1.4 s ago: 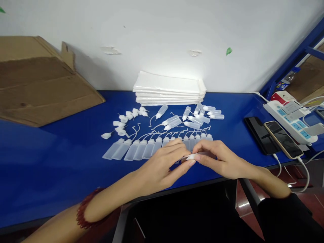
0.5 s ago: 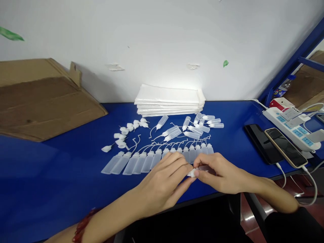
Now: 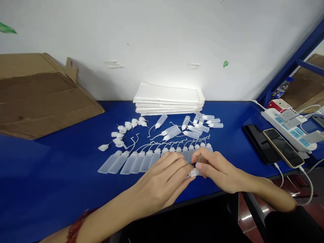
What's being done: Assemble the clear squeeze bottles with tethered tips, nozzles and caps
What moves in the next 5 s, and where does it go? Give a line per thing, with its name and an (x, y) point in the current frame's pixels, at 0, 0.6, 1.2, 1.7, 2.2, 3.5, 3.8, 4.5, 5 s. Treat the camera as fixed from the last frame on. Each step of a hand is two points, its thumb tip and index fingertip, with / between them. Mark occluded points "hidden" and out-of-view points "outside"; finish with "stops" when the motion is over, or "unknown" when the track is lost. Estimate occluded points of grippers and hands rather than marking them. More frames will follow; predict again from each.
clear squeeze bottle with tether and white nozzle: (199, 171) (201, 173) (198, 172) (197, 172) (198, 172) (198, 170) (200, 171) (199, 161) (199, 163)
left hand: (190, 173)/(193, 173) (191, 180)/(195, 179) (193, 171)/(190, 183) (192, 170)/(189, 182) (193, 175)/(194, 180) (191, 174)/(190, 186) (193, 175)/(195, 177) (186, 167)/(183, 187) (177, 160)/(181, 158)
right hand: (194, 165)/(195, 167) (194, 181)/(197, 183) (195, 178)/(193, 178) (196, 175)/(195, 176) (198, 174)/(195, 176) (198, 176)/(193, 170) (194, 168)/(196, 177) (196, 164)/(193, 161) (197, 157)/(213, 170)

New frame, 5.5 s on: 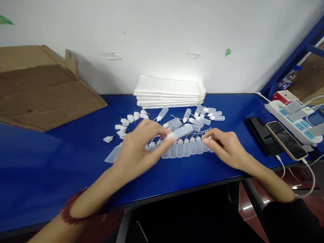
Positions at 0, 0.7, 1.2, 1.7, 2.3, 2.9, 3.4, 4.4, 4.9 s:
clear squeeze bottle with tether and white nozzle: (181, 132) (164, 119) stops
clear squeeze bottle with tether: (211, 146) (211, 146) (211, 146) (211, 146) (212, 144) (204, 144) (201, 148) (205, 161) (200, 157)
white nozzle cap: (108, 139) (108, 139) (110, 138) (115, 127) (145, 132) (169, 133) (181, 137) (192, 153) (189, 156)
left hand: (175, 138)/(171, 139) (134, 116)/(136, 116) (115, 137)/(103, 133) (122, 125)/(111, 128) (150, 133)/(145, 133) (171, 134)/(167, 136) (181, 140)/(182, 139) (187, 155)/(197, 154) (189, 157)/(192, 153)
right hand: (202, 140)/(205, 145) (213, 136)/(217, 143) (214, 136)/(218, 143) (212, 141)/(212, 135) (212, 153)/(211, 140) (202, 155)/(194, 131) (197, 158)/(184, 139) (201, 160)/(192, 162) (195, 162)/(188, 160)

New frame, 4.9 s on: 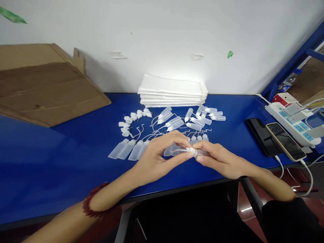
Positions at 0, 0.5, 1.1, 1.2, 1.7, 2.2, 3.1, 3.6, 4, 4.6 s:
clear squeeze bottle with tether: (202, 153) (202, 159) (204, 160) (202, 160) (200, 165) (198, 170) (197, 155) (207, 155) (202, 163) (205, 164)
white nozzle cap: (192, 151) (191, 157) (193, 157) (192, 159) (194, 165) (192, 168) (190, 153) (194, 154) (192, 163) (194, 164)
left hand: (191, 153)/(194, 149) (192, 158)/(194, 156) (195, 159)/(193, 158) (195, 162)/(194, 160) (190, 163)/(191, 166) (192, 168)/(189, 178) (186, 156)/(186, 163) (179, 151)/(183, 154) (193, 161)/(187, 174) (193, 160)/(189, 172)
right hand: (196, 159)/(190, 157) (195, 165)/(192, 162) (193, 160)/(196, 162) (191, 159)/(195, 162) (195, 168)/(196, 163) (196, 174)/(200, 171) (195, 160)/(192, 155) (197, 161)/(196, 158) (195, 171)/(196, 170) (196, 173)/(197, 168)

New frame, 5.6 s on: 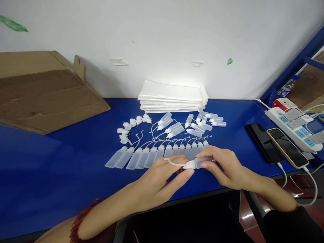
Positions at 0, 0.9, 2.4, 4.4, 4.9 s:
clear squeeze bottle with tether: (203, 162) (202, 161) (173, 125) (170, 126) (170, 126)
clear squeeze bottle with tether: (206, 144) (206, 144) (206, 144) (206, 144) (209, 151)
white nozzle cap: (190, 165) (192, 164) (164, 130) stops
white nozzle cap: (125, 140) (125, 140) hidden hidden (144, 131)
left hand: (190, 168)/(190, 179) (193, 167)/(194, 177) (168, 133)/(165, 133) unknown
right hand: (202, 164)/(196, 162) (202, 161)/(195, 163) (207, 142)/(207, 138) (206, 147)/(213, 150) (208, 147)/(213, 152)

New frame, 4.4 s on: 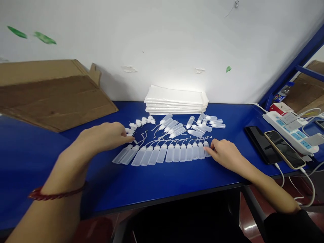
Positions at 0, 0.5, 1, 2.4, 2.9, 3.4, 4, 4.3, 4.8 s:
clear squeeze bottle with tether: (207, 150) (207, 148) (209, 146) (203, 154) (205, 155) (202, 157) (201, 161) (198, 156) (201, 156)
white nozzle cap: hidden (149, 129) (166, 136) (190, 153) (194, 156) (194, 158) (194, 162) (189, 156) (190, 157)
right hand: (206, 146)/(213, 150) (208, 147)/(213, 151) (208, 149)/(209, 143) (201, 150)/(198, 151) (201, 144)/(204, 146) (199, 149)/(201, 150) (199, 154)/(201, 153) (195, 162)/(193, 155) (194, 163)/(193, 157)

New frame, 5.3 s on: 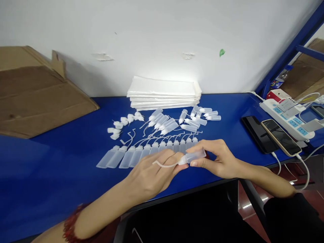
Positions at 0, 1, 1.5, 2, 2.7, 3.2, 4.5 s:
clear squeeze bottle with tether: (195, 157) (195, 159) (193, 153) (168, 121) (172, 117) stops
clear squeeze bottle with tether: (195, 140) (195, 140) (195, 140) (195, 140) (198, 152) (200, 154) (205, 154)
white nozzle cap: (182, 161) (180, 163) (180, 156) (159, 125) (164, 120) stops
white nozzle cap: (115, 136) (115, 136) (115, 136) (115, 136) (115, 136) (116, 134) (161, 139)
left hand: (184, 163)/(186, 162) (183, 157)/(176, 179) (180, 155)/(180, 163) (163, 124)/(157, 133) (121, 125)/(124, 125) (121, 135)/(113, 138) (166, 140)/(162, 145)
right hand: (190, 165)/(185, 157) (190, 167)/(186, 157) (188, 156)/(192, 157) (197, 145)/(196, 137) (196, 145)/(197, 146) (199, 147)/(200, 147) (201, 173)/(202, 147)

